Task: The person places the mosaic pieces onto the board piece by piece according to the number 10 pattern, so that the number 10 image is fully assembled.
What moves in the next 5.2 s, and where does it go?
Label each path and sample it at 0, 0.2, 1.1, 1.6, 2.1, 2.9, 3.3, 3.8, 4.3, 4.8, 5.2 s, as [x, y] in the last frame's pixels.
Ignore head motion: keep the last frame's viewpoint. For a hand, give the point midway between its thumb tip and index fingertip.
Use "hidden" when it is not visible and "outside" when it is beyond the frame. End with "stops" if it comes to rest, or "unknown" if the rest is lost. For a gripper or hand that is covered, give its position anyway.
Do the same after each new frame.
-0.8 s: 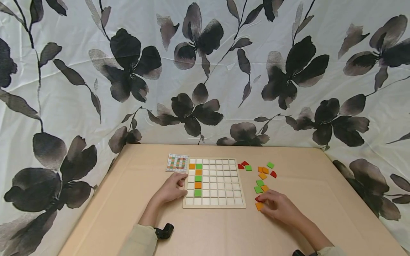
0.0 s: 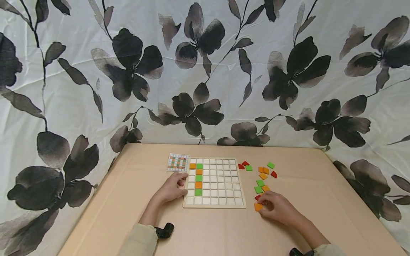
orange square tile: [258, 207] [256, 204] [231, 196] [219, 193] [210, 193] [196, 191] [191, 191] stops
right hand: [258, 210] [255, 208] [231, 199] [219, 196] [209, 196] [195, 193] [190, 193] [189, 194] [188, 194] [193, 192] [200, 191]

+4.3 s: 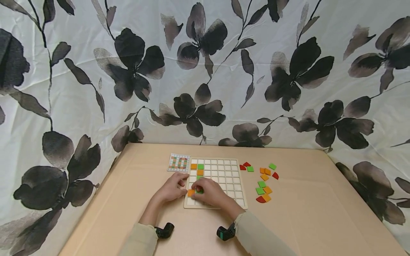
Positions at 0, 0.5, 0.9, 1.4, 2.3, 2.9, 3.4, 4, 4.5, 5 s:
orange square tile: [267, 198] [267, 198] [267, 198] [267, 198] [267, 198] [267, 198] [267, 198] [265, 200] [262, 198] [252, 194]
right hand: [190, 195] [194, 193] [201, 192] [209, 193] [230, 193] [248, 195] [260, 199] [264, 203] [261, 202] [251, 198]

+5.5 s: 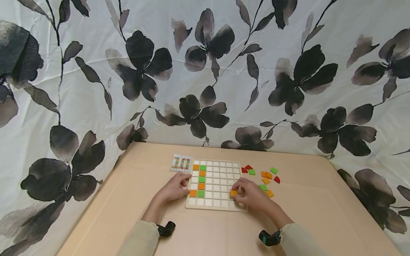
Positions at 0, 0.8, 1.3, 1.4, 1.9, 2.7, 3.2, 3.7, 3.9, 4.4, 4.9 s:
orange square tile: [234, 193] [215, 193] [210, 193] stops
right hand: [232, 196] [213, 195] [207, 195] [206, 195] [206, 196] [220, 193] [231, 195] [242, 200] [246, 201] [253, 205] [254, 204]

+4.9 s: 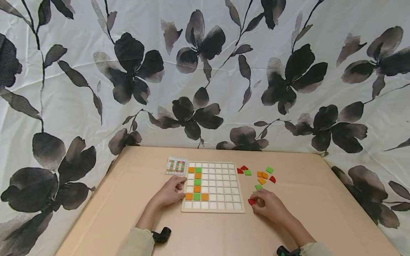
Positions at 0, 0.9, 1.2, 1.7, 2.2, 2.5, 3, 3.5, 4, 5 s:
red quarter-circle tile: [252, 202] [235, 196] [230, 196] [221, 196] [214, 197] [213, 197] [211, 192] [212, 183] [212, 175] [212, 173]
right hand: [251, 205] [234, 200] [229, 199] [220, 200] [213, 200] [211, 199] [209, 194] [211, 185] [211, 177] [210, 173]

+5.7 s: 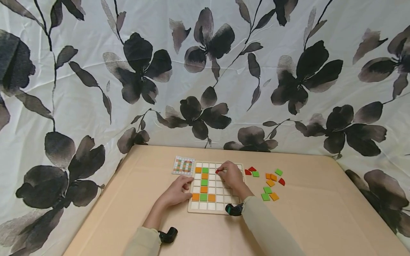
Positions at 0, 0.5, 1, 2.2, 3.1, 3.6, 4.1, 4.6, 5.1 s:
orange square tile: [274, 196] [274, 196] [274, 196] [274, 196] [274, 196] [275, 195] [271, 191] [255, 184] [241, 177]
right hand: [217, 173] [218, 173] [220, 170] [244, 179] [271, 194] [274, 197] [271, 193] [253, 186] [240, 179]

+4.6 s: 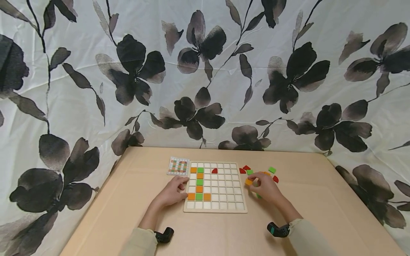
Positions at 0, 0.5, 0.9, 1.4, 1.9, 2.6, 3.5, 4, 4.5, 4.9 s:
orange square tile: [249, 182] [236, 176] [228, 173] [222, 171] stops
red quarter-circle tile: [243, 171] hidden hidden hidden hidden hidden [242, 171] [242, 171] [237, 171] [230, 170]
right hand: [247, 185] [234, 178] [227, 175] [221, 173] [220, 172] [232, 172] [240, 173] [240, 174] [234, 173] [227, 174]

